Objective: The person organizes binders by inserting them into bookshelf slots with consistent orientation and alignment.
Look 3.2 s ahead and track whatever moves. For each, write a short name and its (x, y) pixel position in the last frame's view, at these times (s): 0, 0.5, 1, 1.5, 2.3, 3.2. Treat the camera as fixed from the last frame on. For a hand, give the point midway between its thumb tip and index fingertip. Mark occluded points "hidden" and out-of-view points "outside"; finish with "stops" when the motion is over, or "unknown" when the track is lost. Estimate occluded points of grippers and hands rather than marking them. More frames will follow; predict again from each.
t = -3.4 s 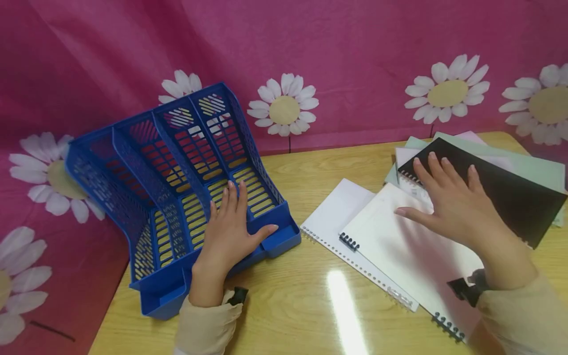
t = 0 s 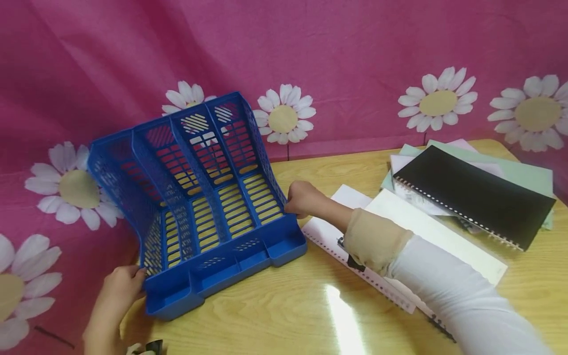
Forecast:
blue plastic file organizer: (202, 202) (218, 198) (239, 191) (262, 185) (294, 181) (316, 179)
left hand: (156, 269) (168, 260) (184, 249) (203, 240) (229, 230) (250, 226)
right hand: (297, 208) (310, 210) (325, 213) (346, 215) (374, 217) (398, 212)

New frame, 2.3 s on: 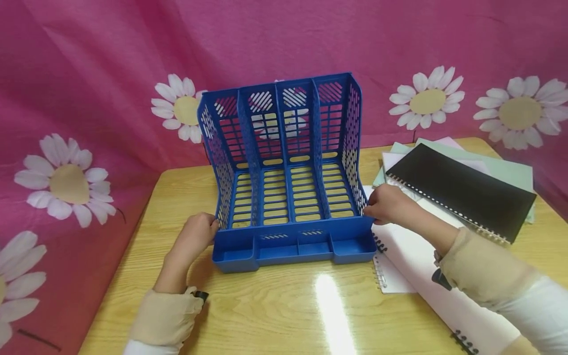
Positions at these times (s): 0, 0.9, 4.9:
blue plastic file organizer: (288, 177) (310, 175) (308, 174)
left hand: (223, 226) (244, 222) (245, 223)
right hand: (367, 213) (390, 208) unknown

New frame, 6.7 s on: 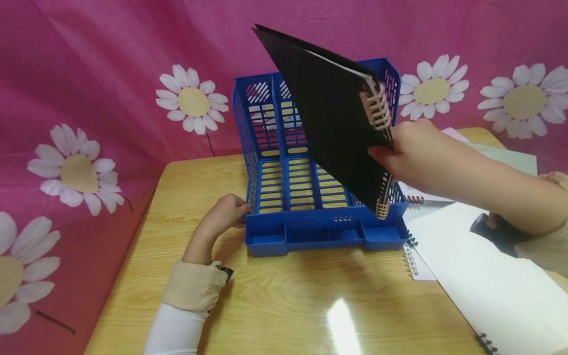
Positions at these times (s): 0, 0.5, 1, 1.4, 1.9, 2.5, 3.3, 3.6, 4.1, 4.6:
blue plastic file organizer: (302, 176) (332, 189) (320, 147) (319, 156) stops
black spiral notebook: (335, 118) (282, 121) (253, 117) (241, 118) (249, 135) (250, 139) (255, 144) stops
right hand: (366, 145) (313, 151) (275, 152) (264, 164) (266, 183) (264, 190) (310, 196) (318, 203) (354, 221) (402, 244)

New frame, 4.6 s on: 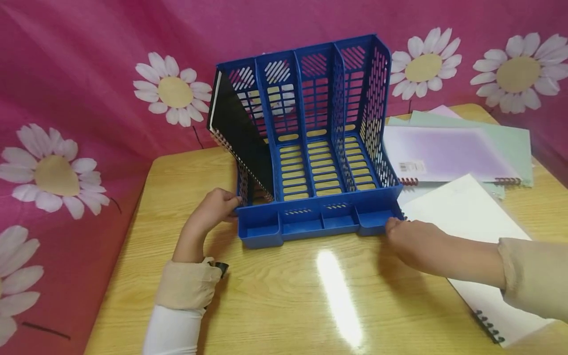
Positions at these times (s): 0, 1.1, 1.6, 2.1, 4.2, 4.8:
blue plastic file organizer: (306, 148) (306, 146) (306, 148) (306, 148) (302, 163) (316, 183)
white notebook with black rings: (479, 232) (495, 237) (500, 221) hidden (347, 80) (258, 115)
right hand: (395, 229) (444, 245) (461, 236) unknown

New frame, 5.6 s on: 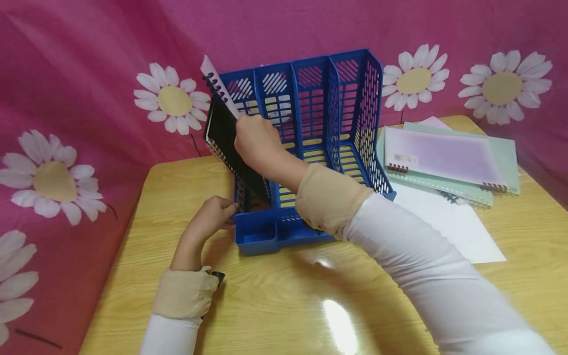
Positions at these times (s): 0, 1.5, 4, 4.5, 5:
white notebook with black rings: (233, 113) (236, 141) stops
right hand: (248, 134) (263, 181) unknown

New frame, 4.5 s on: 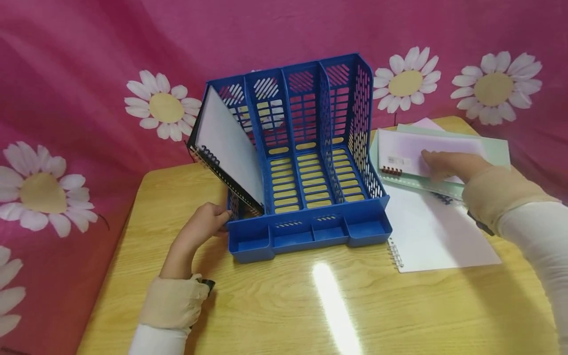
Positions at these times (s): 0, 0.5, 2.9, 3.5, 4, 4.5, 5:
blue plastic file organizer: (295, 160) (295, 159) (295, 160) (294, 161) (289, 170) (287, 173) (306, 191)
translucent purple notebook with red rings: (433, 153) (435, 151) (421, 110) (364, 117) (309, 111) (279, 113) (267, 117)

